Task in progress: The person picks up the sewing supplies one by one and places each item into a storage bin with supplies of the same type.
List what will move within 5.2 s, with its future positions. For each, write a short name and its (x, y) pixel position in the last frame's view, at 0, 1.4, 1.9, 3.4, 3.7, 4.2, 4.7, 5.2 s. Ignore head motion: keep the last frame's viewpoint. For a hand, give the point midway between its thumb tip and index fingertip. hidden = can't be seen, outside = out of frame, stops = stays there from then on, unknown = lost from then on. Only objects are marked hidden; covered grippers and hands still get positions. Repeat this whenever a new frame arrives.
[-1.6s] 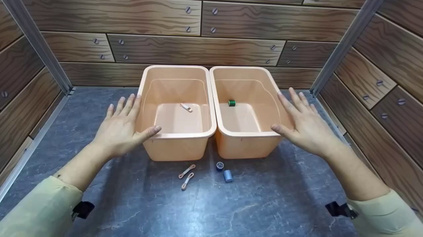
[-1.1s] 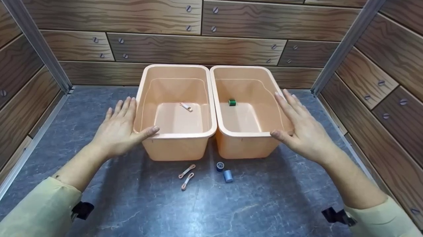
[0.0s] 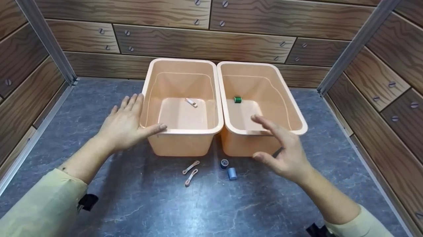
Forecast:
right hand: (260, 138) (211, 168) (206, 173) (201, 174) (200, 175) (201, 175) (200, 178) (200, 180)

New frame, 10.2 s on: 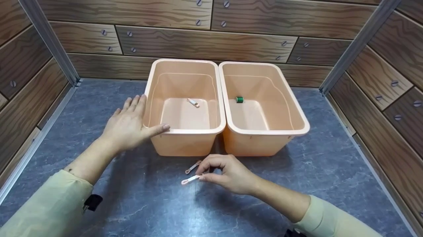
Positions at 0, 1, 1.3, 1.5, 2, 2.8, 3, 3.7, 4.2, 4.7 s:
pink bundle with white label: (192, 179) (200, 157) (203, 149) (206, 143) (206, 127) (206, 104) (206, 97) (202, 86) (199, 72) (197, 60)
right hand: (204, 178) (215, 158) (219, 151) (221, 146) (221, 131) (221, 108) (220, 102) (216, 90) (212, 78) (211, 66)

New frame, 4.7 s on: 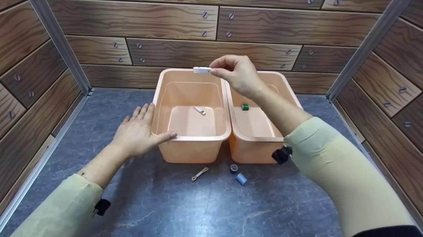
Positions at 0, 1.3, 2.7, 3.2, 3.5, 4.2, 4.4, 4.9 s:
pink bundle with white label: (203, 70) (196, 66) (193, 76) (193, 77) (193, 77) (199, 117) stops
right hand: (216, 75) (209, 73) (205, 81) (205, 82) (205, 82) (204, 81) stops

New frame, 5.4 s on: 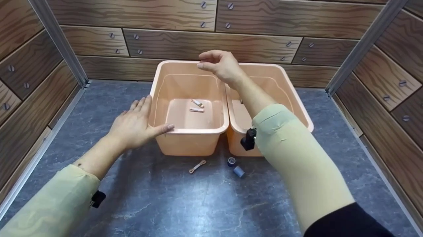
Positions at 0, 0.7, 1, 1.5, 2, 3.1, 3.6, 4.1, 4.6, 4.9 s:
right hand: (205, 68) (214, 62) (217, 66) (218, 77) (225, 89) (226, 126) (223, 143) (221, 150) (219, 153) (217, 155)

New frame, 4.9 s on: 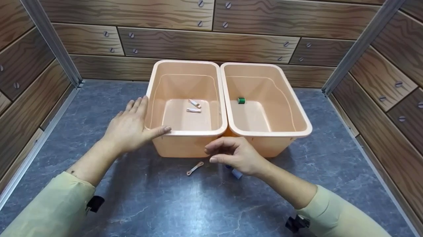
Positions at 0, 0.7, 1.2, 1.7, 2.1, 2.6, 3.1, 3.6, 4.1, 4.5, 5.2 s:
right hand: (215, 157) (209, 162) (207, 163) (204, 168) (204, 168) (202, 171) (201, 174) (203, 172) (201, 175) (201, 176) (204, 176)

